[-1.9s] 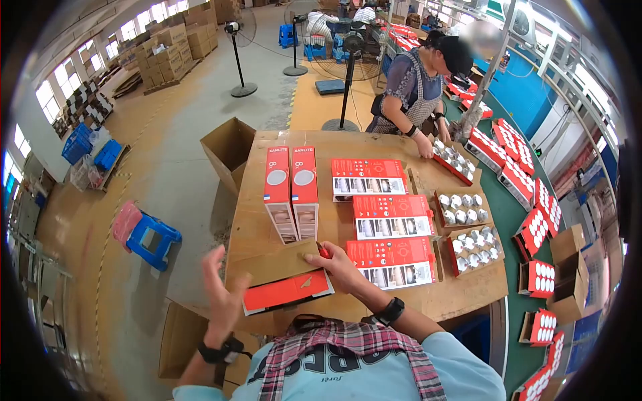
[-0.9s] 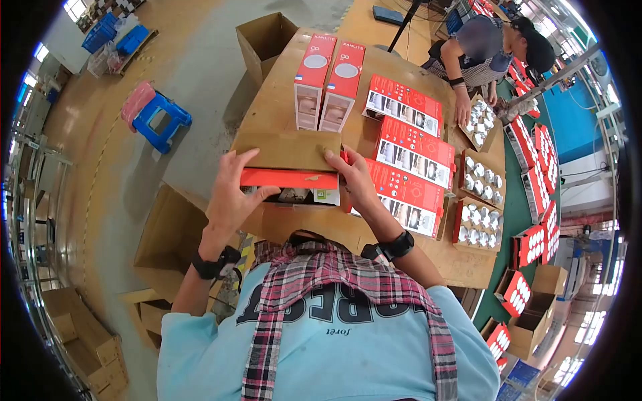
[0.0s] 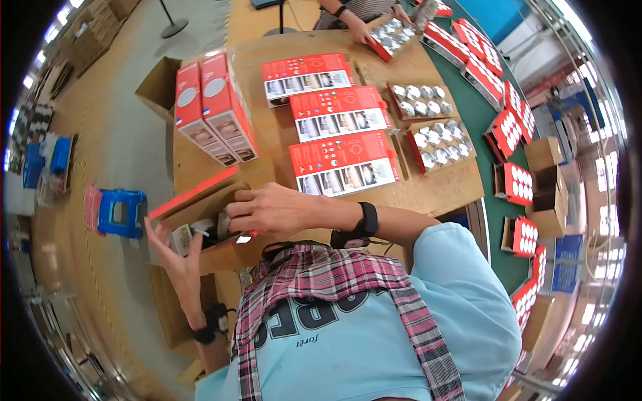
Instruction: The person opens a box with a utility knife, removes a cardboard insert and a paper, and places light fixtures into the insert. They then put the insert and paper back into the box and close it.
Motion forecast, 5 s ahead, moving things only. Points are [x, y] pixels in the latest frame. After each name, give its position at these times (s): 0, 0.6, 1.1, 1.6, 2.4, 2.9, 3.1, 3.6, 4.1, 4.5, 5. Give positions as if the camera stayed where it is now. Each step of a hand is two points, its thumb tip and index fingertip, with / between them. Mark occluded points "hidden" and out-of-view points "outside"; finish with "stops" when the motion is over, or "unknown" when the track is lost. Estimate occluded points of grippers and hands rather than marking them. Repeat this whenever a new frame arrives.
red utility knife: [246, 237] [280, 203] [276, 214] [260, 199] [335, 148] [355, 172] [397, 175] [423, 166] [417, 161] [407, 163] [406, 150]
red light fixture box: [204, 221] [212, 217] [224, 214] [208, 234] [237, 224] [218, 233] [216, 235] [224, 238] [229, 245] [231, 243] [235, 239]
cardboard insert with light fixtures: [206, 232] [220, 218] [224, 210] [248, 204] [296, 175] [303, 203] stops
left hand: [189, 232]/[149, 218] [161, 239]/[161, 229] [153, 204]/[159, 195] [212, 156]/[209, 177] [251, 150]/[236, 177] [250, 176]/[236, 186] [248, 179]/[233, 192] [253, 181]/[238, 189] [253, 186]/[239, 197] [253, 187]/[247, 188] [261, 183]/[243, 200]
right hand: [254, 233]/[241, 227] [271, 206]/[257, 193] [271, 211]/[243, 195] [255, 207]/[257, 194] [323, 153]/[326, 148] [345, 174]/[346, 175] [392, 169]/[396, 164] [419, 166]/[426, 166] [421, 163]/[421, 159] [409, 166]/[411, 162] [408, 154]/[409, 151]

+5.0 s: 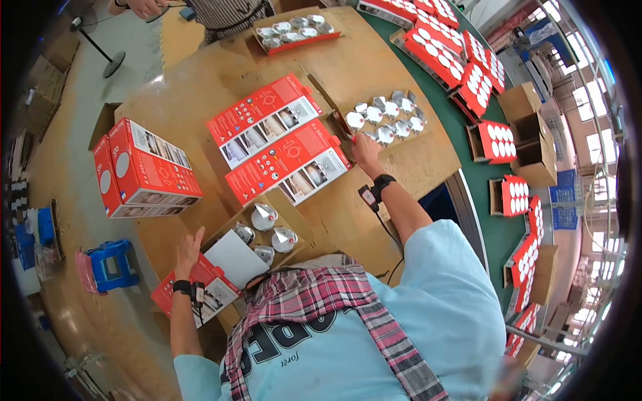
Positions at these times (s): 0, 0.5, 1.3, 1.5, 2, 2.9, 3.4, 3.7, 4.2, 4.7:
red utility knife: [354, 140] [353, 118] [291, 217] [314, 206] [342, 187] [286, 200] [235, 248] [347, 217] [337, 234] [406, 238]
red light fixture box: [197, 289] [190, 295] [188, 299] [173, 305] [187, 291] [186, 298] [194, 296] [195, 296] [199, 288] [203, 285]
cardboard insert with light fixtures: [258, 238] [258, 238] [250, 246] [254, 247] [292, 225] [279, 234] [279, 234] [289, 226] [294, 225] [370, 215]
cardboard insert with light fixtures: [385, 118] [382, 109] stops
white paper sheet: [236, 259] [236, 259] [236, 259] [233, 256] [284, 237] [245, 229] hidden hidden hidden hidden
left hand: [201, 229]/[194, 247] [198, 239]/[199, 229] [194, 244]/[202, 230] [191, 251]/[192, 246] [197, 234]/[192, 245] [187, 241]/[193, 227] [193, 226]/[191, 237] [199, 230]/[194, 237] [212, 221]/[207, 232] [190, 272]/[165, 260]
right hand: [356, 144]/[358, 140] [351, 119]/[354, 117] [279, 223]/[291, 220] [303, 209]/[313, 210] [332, 188]/[339, 182] [270, 201]/[268, 197] [232, 250]/[226, 246] [333, 215]/[342, 212] [325, 232]/[332, 233] [395, 233]/[397, 234]

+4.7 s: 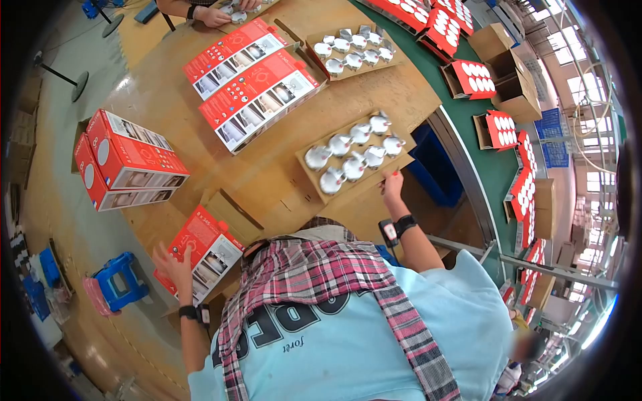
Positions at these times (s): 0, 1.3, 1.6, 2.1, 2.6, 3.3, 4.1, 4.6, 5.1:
red utility knife: [395, 174] hidden hidden hidden [259, 160] [141, 236] [155, 216] [208, 170] [207, 173]
red light fixture box: [200, 256] [276, 157] [279, 150] stops
red light fixture box: [135, 150] [135, 150] [135, 150] [135, 150] [135, 150] [135, 150] [135, 150] [135, 150] [149, 144]
cardboard insert with light fixtures: [354, 154] [375, 99] [373, 96] stops
left hand: [186, 249]/[160, 243] [246, 172]/[210, 175] [245, 164]/[210, 166] [129, 173]/[90, 175] [119, 207]/[129, 195] [123, 288]/[138, 181] [150, 236]/[165, 170] [129, 159]/[91, 158] [143, 169]/[115, 151]
right hand: [384, 171]/[386, 171] [402, 110]/[403, 113] [400, 106]/[402, 107] [363, 102]/[360, 97] [248, 164]/[242, 165] [136, 271]/[123, 259] [144, 251]/[146, 249] [190, 166]/[184, 173] [200, 174]/[202, 180]

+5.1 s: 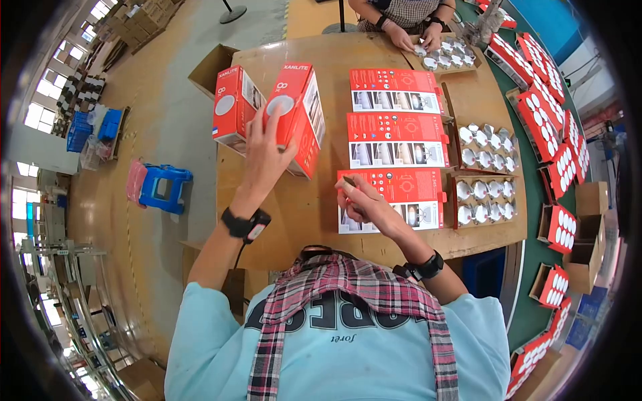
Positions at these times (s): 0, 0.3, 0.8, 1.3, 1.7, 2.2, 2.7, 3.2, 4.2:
red utility knife: [349, 186] [321, 206] [282, 232] [283, 233] [282, 230] [283, 226] [283, 225] [284, 219] [273, 217]
red light fixture box: [295, 118] [277, 182] [274, 193] [277, 193] [276, 195] [278, 193] [280, 190] [282, 184] [280, 182]
left hand: [291, 139]/[278, 106] [258, 224]/[247, 187] [255, 235]/[234, 200] [259, 239]/[237, 203] [260, 239]/[238, 203] [266, 238]/[241, 205] [264, 229]/[242, 198] [264, 224]/[244, 190] [259, 220]/[239, 185]
right hand: [346, 185]/[338, 187] [321, 208]/[320, 210] [278, 220]/[274, 226] [280, 221]/[275, 226] [281, 219]/[273, 221] [276, 219]/[274, 223] [276, 218]/[277, 226] [277, 213]/[275, 218] [269, 211]/[265, 215]

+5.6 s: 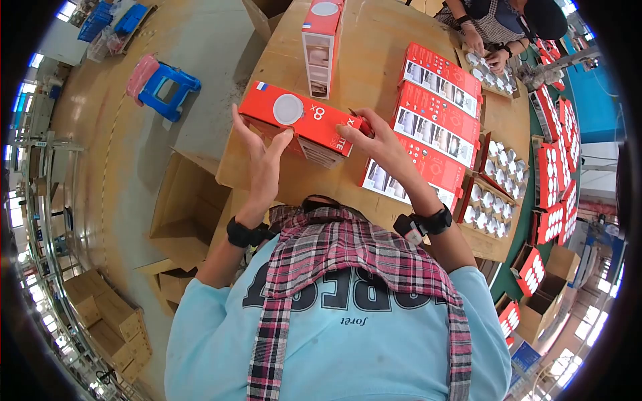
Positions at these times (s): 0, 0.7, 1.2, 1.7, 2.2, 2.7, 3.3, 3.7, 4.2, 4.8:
red utility knife: [362, 124] [363, 121] [358, 127] [363, 123] [364, 125] [359, 132] [321, 135] [336, 146] [357, 157] [357, 168]
red light fixture box: [299, 122] [300, 123] [297, 121] [300, 119] [302, 119] [294, 124] [278, 131] [282, 147] [292, 158] [305, 166]
left hand: [287, 128]/[241, 105] [277, 130]/[242, 108] [282, 123]/[236, 101] [258, 133]/[230, 95] [286, 135]/[281, 130] [229, 99]/[257, 81] [245, 71]/[267, 76] [286, 77]/[290, 87] [335, 87]/[315, 105] [353, 101]/[327, 115]
right hand: [341, 128]/[350, 123] [343, 124]/[348, 122] [337, 130]/[344, 123] [344, 123]/[347, 120] [343, 125]/[348, 122] [337, 140]/[351, 121] [301, 158]/[321, 126] [322, 157]/[325, 143] [345, 163]/[349, 151] [351, 180]/[354, 162]

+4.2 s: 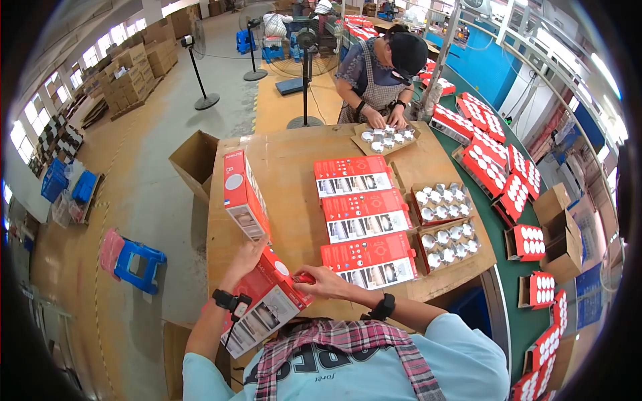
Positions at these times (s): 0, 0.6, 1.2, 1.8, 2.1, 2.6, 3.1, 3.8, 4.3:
red utility knife: [304, 279] [308, 286] [305, 286] [300, 282] [300, 279] [296, 278] [304, 272] [314, 264] [336, 254]
red light fixture box: [259, 300] [269, 301] [270, 301] [270, 299] [271, 296] [261, 298] [267, 291] [267, 288] [273, 281]
left hand: [265, 237]/[260, 255] [281, 242]/[270, 259] [273, 243]/[269, 262] [274, 243]/[272, 246] [271, 243]/[270, 249] [274, 246]/[274, 253] [272, 251]/[271, 255] [274, 256]/[271, 250] [280, 251]/[279, 245]
right hand: [296, 287]/[298, 277] [307, 297]/[305, 283] [299, 297]/[301, 280] [297, 295]/[296, 278] [297, 291]/[297, 275] [292, 288]/[290, 270] [310, 275]/[304, 271] [309, 270]/[302, 266] [322, 262]/[325, 252]

